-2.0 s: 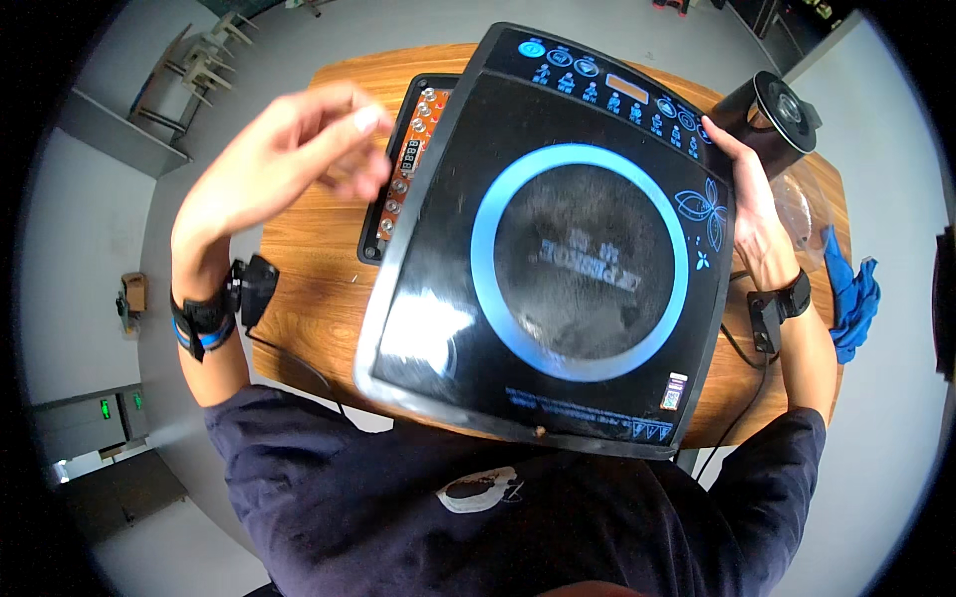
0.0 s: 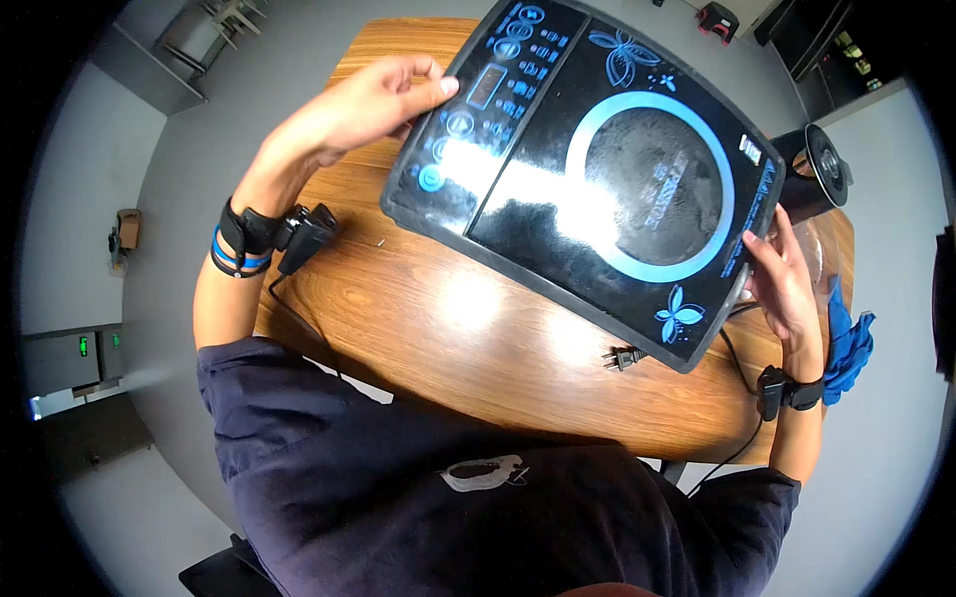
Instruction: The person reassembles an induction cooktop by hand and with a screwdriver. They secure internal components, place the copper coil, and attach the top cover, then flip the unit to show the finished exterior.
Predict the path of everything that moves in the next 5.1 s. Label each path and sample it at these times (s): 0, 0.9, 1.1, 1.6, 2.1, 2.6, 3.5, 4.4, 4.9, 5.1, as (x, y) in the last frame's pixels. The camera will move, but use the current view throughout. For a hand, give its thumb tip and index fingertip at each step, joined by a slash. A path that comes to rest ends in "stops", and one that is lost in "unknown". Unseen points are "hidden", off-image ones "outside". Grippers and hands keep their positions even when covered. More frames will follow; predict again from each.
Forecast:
black cooktop top cover with blue ring: (590, 172) (572, 173) (565, 174) (569, 176) (571, 182) (571, 183) (576, 181) stops
left hand: (459, 84)/(445, 110) (447, 119)/(422, 125) (444, 121)/(429, 111) (450, 120)/(435, 110) (445, 135)/(433, 128) (462, 64)/(472, 38) (435, 147)/(461, 77) (437, 235)/(483, 140) (442, 267)/(482, 158) (424, 272)/(484, 163)
right hand: (748, 226)/(751, 192) (707, 202)/(712, 174) (706, 205)/(708, 178) (708, 205)/(708, 184) (711, 201)/(712, 173) (707, 202)/(720, 158) (688, 302)/(699, 186) (656, 354)/(658, 232) (677, 265)/(702, 159) (687, 233)/(708, 134)

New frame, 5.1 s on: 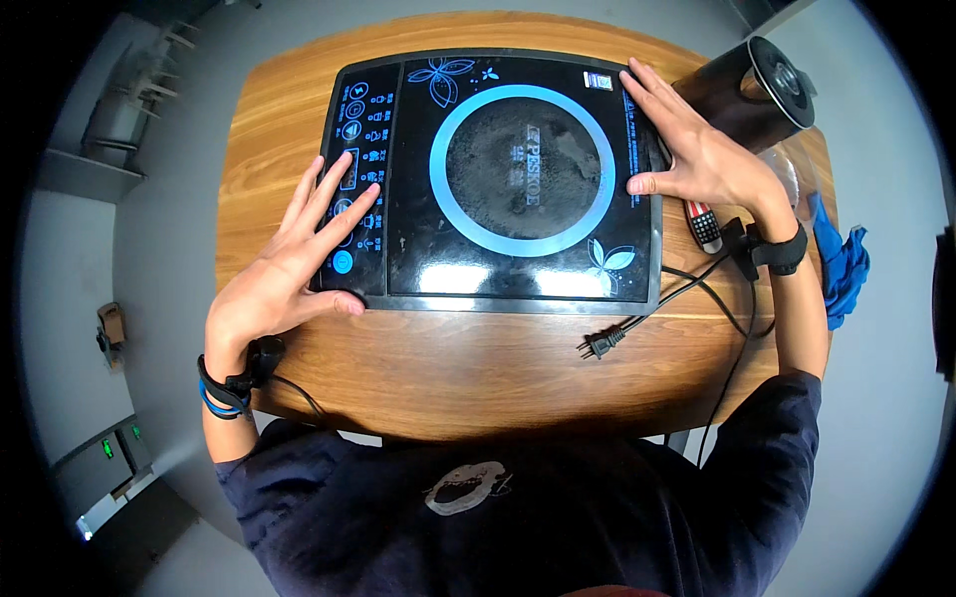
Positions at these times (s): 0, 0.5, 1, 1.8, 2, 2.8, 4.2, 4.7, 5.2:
black cooktop top cover with blue ring: (493, 176) (490, 175) (484, 176) (466, 126) (471, 85) outside hidden hidden hidden
black cooktop base with fan vent: hidden hidden hidden (467, 182) (473, 149) (464, 95) (472, 191) (477, 194) (499, 193)
black power cord with plug: (695, 281) (695, 281) (695, 281) (746, 326) (742, 309) (753, 308) (717, 213) (717, 213) (746, 253)
left hand: (358, 320)/(378, 192) (355, 320)/(354, 212) (328, 248)/(355, 213) (297, 181)/(240, 143) (293, 164)/(241, 125) (270, 117)/(234, 74) (335, 139)/(317, 130) (343, 147)/(323, 103) (536, 289)/(589, 221)
right hand: (630, 192)/(629, 73) (632, 178)/(631, 86) (647, 196)/(588, 171) (658, 186)/(668, 124) (672, 172)/(667, 150) (666, 126)/(667, 67) (588, 130)/(602, 133) (598, 146)/(602, 130) (715, 215)/(693, 215)

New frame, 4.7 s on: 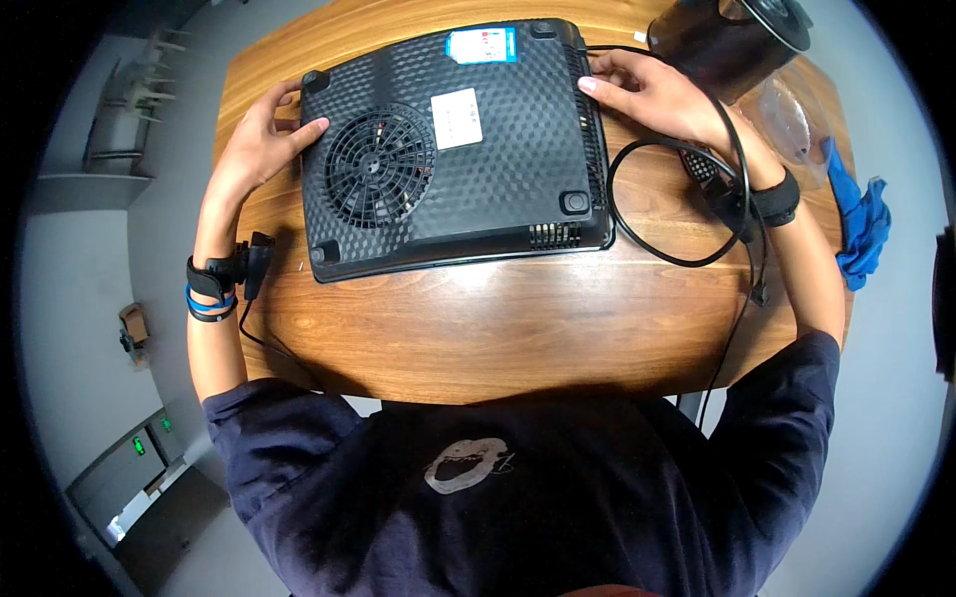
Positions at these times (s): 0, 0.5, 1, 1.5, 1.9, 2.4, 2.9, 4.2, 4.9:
black power cord with plug: (710, 155) (746, 189) (702, 208) (708, 182) stops
clear plastic tray: (787, 119) (787, 119) (787, 119) (787, 119) (787, 119) (787, 119) (785, 120) (761, 164) (754, 161)
left hand: (323, 120)/(302, 82) (512, 234)/(560, 158) (529, 242)/(585, 196) (525, 229)/(582, 192) (527, 214)/(580, 197) (518, 216)/(577, 200) (517, 214)/(582, 201) (511, 214)/(577, 199) (511, 206)/(578, 195)
right hand: (574, 86)/(584, 74) (712, 152)/(688, 155) (706, 223)/(698, 173) (752, 154)/(757, 148) (795, 155)/(800, 136) (790, 161)/(789, 147) (780, 157)/(778, 147) (774, 200)/(772, 161) (764, 157)/(772, 149)

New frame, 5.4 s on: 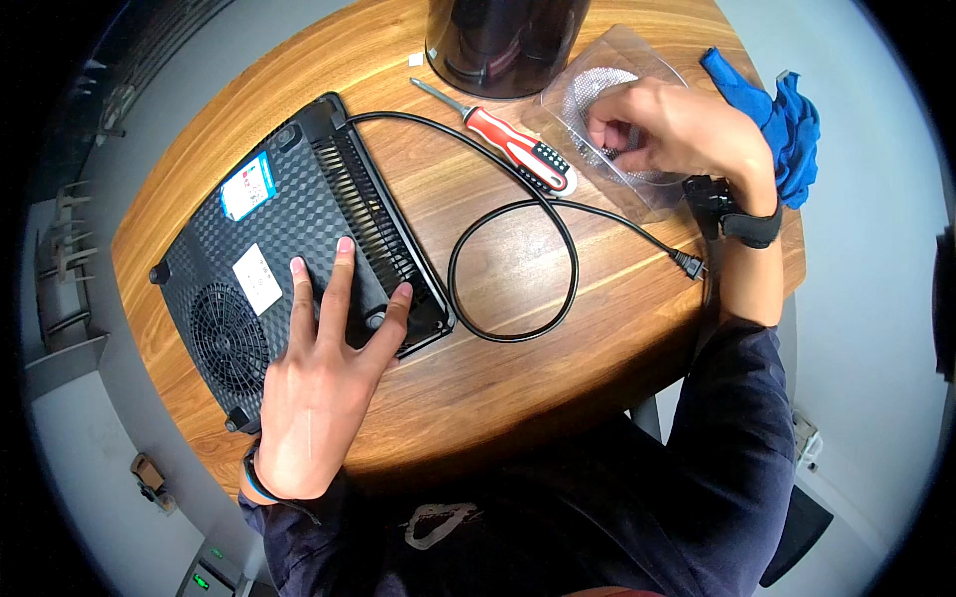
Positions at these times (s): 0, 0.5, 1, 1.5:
small metal screw: (611, 152) (660, 118) (657, 105) hidden
right hand: (620, 160)/(610, 136) (633, 126)/(636, 115) (630, 124)/(621, 112) (603, 157)/(585, 125)

